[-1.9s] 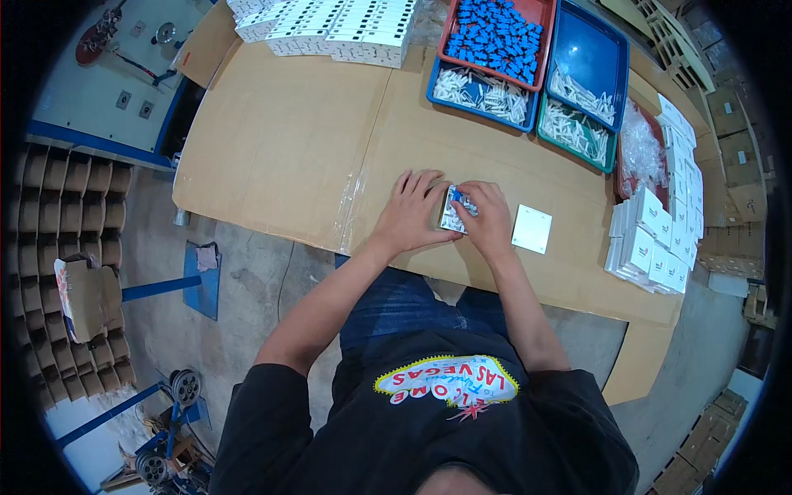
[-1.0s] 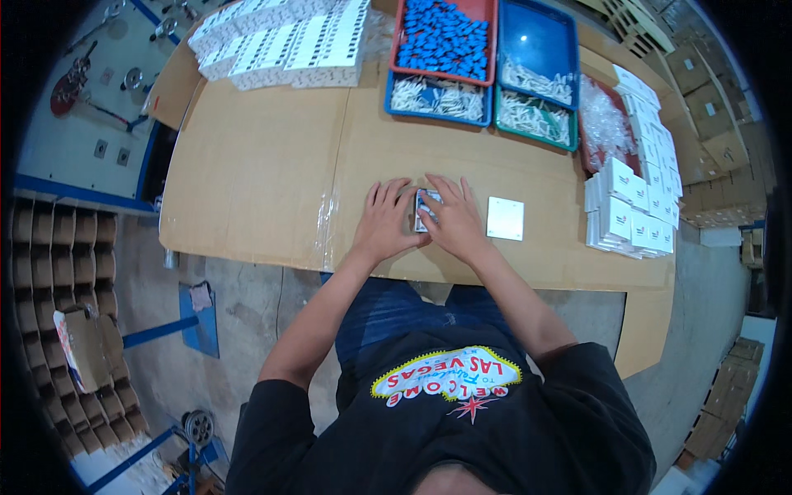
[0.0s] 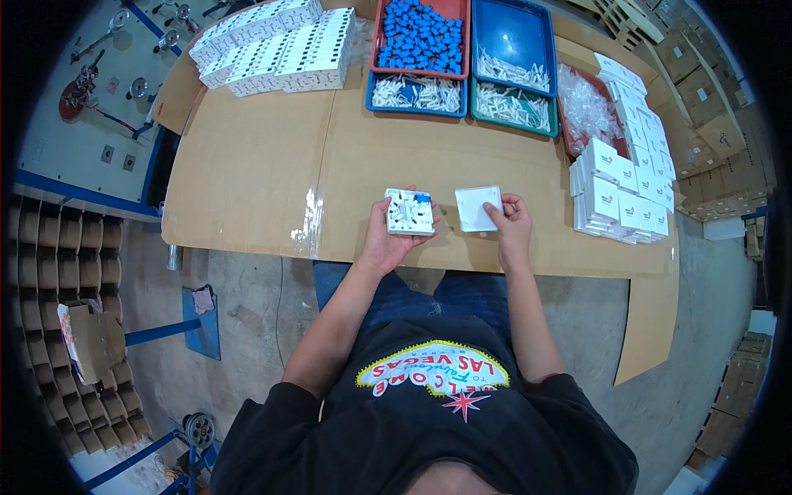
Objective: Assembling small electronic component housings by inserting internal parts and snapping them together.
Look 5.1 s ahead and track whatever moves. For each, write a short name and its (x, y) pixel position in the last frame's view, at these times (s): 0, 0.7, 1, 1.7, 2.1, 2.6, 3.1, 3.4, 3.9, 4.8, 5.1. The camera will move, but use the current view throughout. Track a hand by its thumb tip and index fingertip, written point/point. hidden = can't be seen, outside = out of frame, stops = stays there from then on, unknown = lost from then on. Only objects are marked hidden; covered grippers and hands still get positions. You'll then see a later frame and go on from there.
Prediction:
white housing base with blue connector: (410, 213) (426, 224) (424, 230) (418, 235) (417, 235) (411, 226) (448, 215) (440, 224) (432, 227) (443, 202) (389, 129)
white square housing cover: (479, 209) (485, 211) (453, 223) (435, 232) (430, 232) (428, 226) (446, 228) (438, 234) (430, 237) (446, 198) (392, 123)
left hand: (388, 196)/(416, 186) (402, 202)/(437, 198) (404, 204)/(443, 207) (408, 208)/(440, 210) (406, 211)/(436, 213) (406, 210)/(434, 210) (423, 220)/(424, 193) (431, 233)/(438, 210) (419, 228)/(428, 214) (351, 182)/(349, 171) (311, 178)/(301, 167)
right hand: (487, 206)/(497, 197) (511, 197)/(481, 180) (444, 239)/(450, 200) unknown

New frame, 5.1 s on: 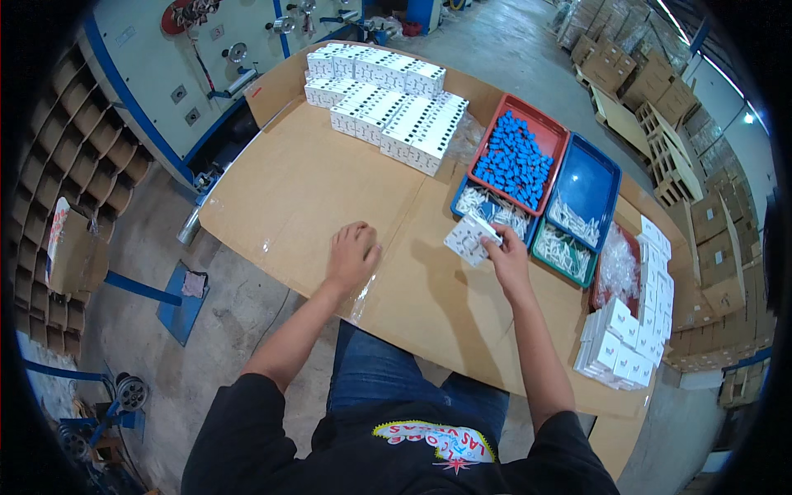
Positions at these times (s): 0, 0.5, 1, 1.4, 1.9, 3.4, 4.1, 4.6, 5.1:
white housing base with blue connector: (471, 240) (440, 105) (423, 78) (420, 80) (422, 75) hidden hidden hidden hidden
white square housing cover: (475, 236) (442, 103) (425, 75) (422, 76) (423, 72) hidden hidden hidden hidden
white housing base: hidden hidden hidden hidden hidden hidden (612, 315) (619, 314) (569, 334)
white square housing cover: hidden hidden hidden hidden hidden (620, 314) (620, 314) (624, 311) (575, 336)
left hand: (375, 245)/(370, 229) (382, 249)/(373, 233) (382, 249)/(373, 233) (381, 250)/(373, 235) (382, 248)/(375, 233) (460, 327)/(466, 314) (549, 490)/outside outside outside
right hand: (481, 240)/(487, 228) (450, 109)/(457, 100) (432, 83)/(436, 75) (427, 84)/(432, 80) (428, 112)/(431, 102) (505, 322)/(506, 317) (609, 308)/(625, 316) (612, 310)/(637, 309) (563, 346)/(584, 317)

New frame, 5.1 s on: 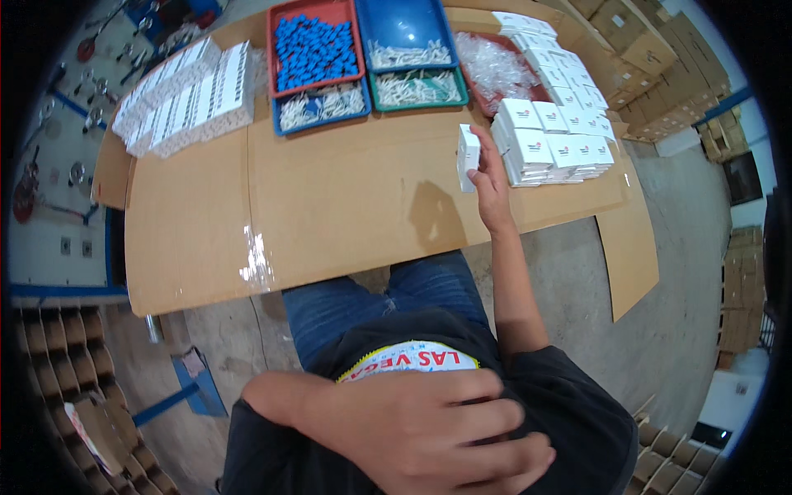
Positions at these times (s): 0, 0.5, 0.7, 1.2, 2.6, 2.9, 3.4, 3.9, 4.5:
white housing base: (465, 158) (422, 184) (403, 198) (378, 208) (361, 216) (358, 209) (354, 206) (357, 211) (364, 220)
white square housing cover: (473, 156) (429, 179) (408, 193) (383, 205) (368, 212) (363, 206) (359, 203) (364, 207) (370, 215)
left hand: (514, 456)/(545, 444) (330, 319)/(335, 279) (360, 195)/(382, 198) (373, 199)/(396, 200) (355, 212)/(361, 195) (360, 219)/(344, 186) (355, 217)/(341, 188) (361, 223)/(343, 194) (377, 245)/(342, 192)
right hand: (467, 174)/(469, 132) (435, 186)/(425, 152) (417, 200)/(400, 170) (384, 230)/(378, 184) (380, 226)/(366, 187) (365, 224)/(364, 188) (364, 215)/(362, 189) (371, 219)/(360, 197) (371, 207)/(357, 204)

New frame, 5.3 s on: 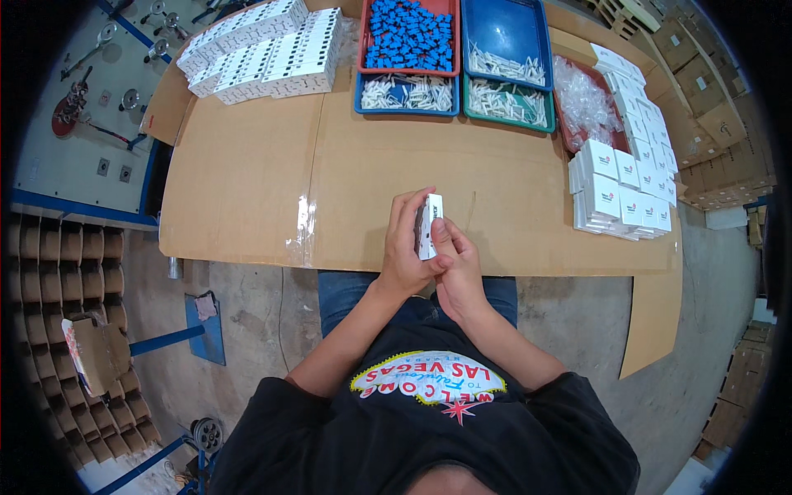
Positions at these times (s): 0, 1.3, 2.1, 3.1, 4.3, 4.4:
white square housing cover: (437, 223) (436, 232) (436, 240) (425, 222) (434, 223) (434, 224)
left hand: (457, 257)/(427, 190) (407, 208)/(441, 209) (414, 219)/(442, 219) (407, 208)/(421, 201) (433, 225)/(416, 195) (433, 226)/(416, 196)
right hand: (441, 220)/(423, 214) (425, 263)/(434, 210) (427, 271)/(438, 214) (450, 244)/(442, 212) (434, 257)/(439, 212) (433, 259)/(439, 213)

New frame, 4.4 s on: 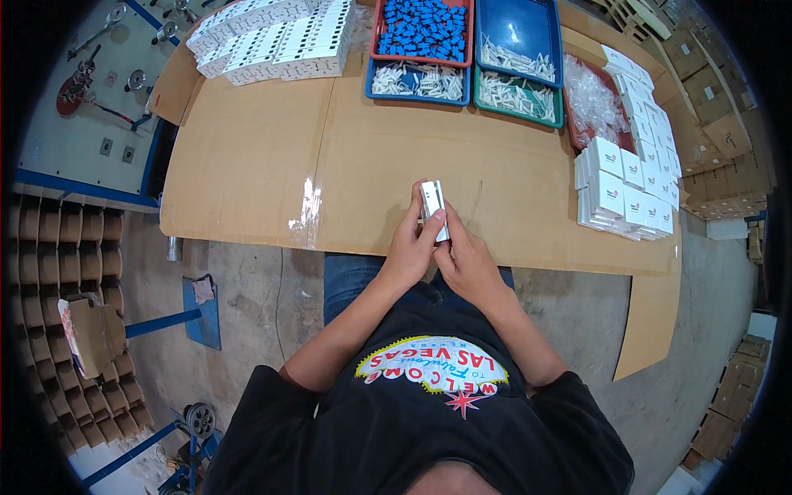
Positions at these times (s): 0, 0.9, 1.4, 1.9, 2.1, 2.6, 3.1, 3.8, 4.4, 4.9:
white housing base: (432, 210) (436, 214) (440, 216) (429, 224) (431, 227) (449, 214) (436, 225) (411, 199) (414, 189) (411, 179)
white square housing cover: (441, 209) (445, 214) (449, 212) (443, 216) (445, 218) (460, 215) (445, 220) (477, 202) (490, 194) (503, 189)
left hand: (440, 211)/(423, 181) (441, 232)/(424, 175) (458, 254)/(428, 176) (445, 243)/(426, 188) (452, 246)/(423, 185) (455, 252)/(431, 178) (453, 268)/(428, 184) (382, 185)/(400, 172) (430, 206)/(395, 167) (437, 203)/(399, 162)
right hand: (439, 244)/(446, 198) (479, 215)/(469, 202) (443, 211)/(432, 198) (443, 220)/(423, 208) (447, 222)/(429, 201) (463, 221)/(461, 182) (446, 213)/(429, 197) (491, 195)/(485, 193) (483, 209)/(497, 193) (494, 209)/(503, 193)

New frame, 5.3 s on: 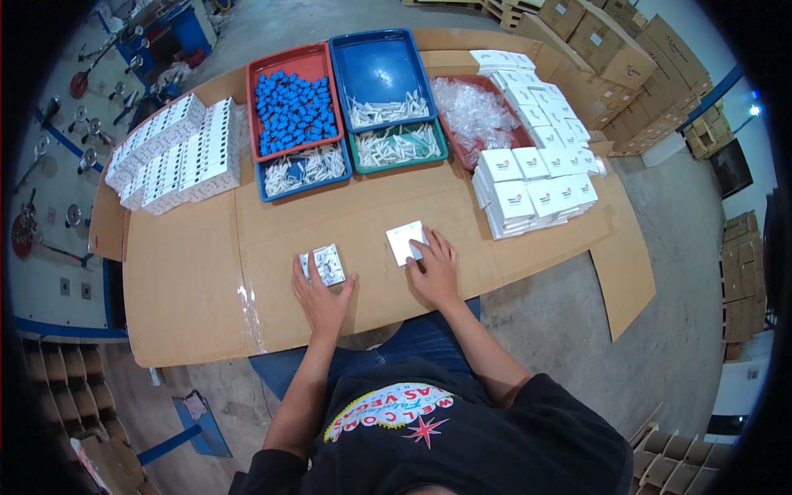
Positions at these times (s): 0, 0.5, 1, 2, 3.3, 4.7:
small clear plastic parts bag: hidden hidden (487, 96) (350, 299) (342, 299) (345, 311)
left hand: (352, 278)/(309, 253) (348, 288)/(301, 264) (351, 297)/(306, 270) (334, 298)/(340, 292) (352, 312)/(344, 308) (328, 300)/(335, 300)
right hand: (411, 259)/(414, 243) (481, 106)/(482, 105) (488, 97)/(488, 96) (360, 297)/(357, 279) (359, 303)/(351, 298) (354, 311)/(353, 299)

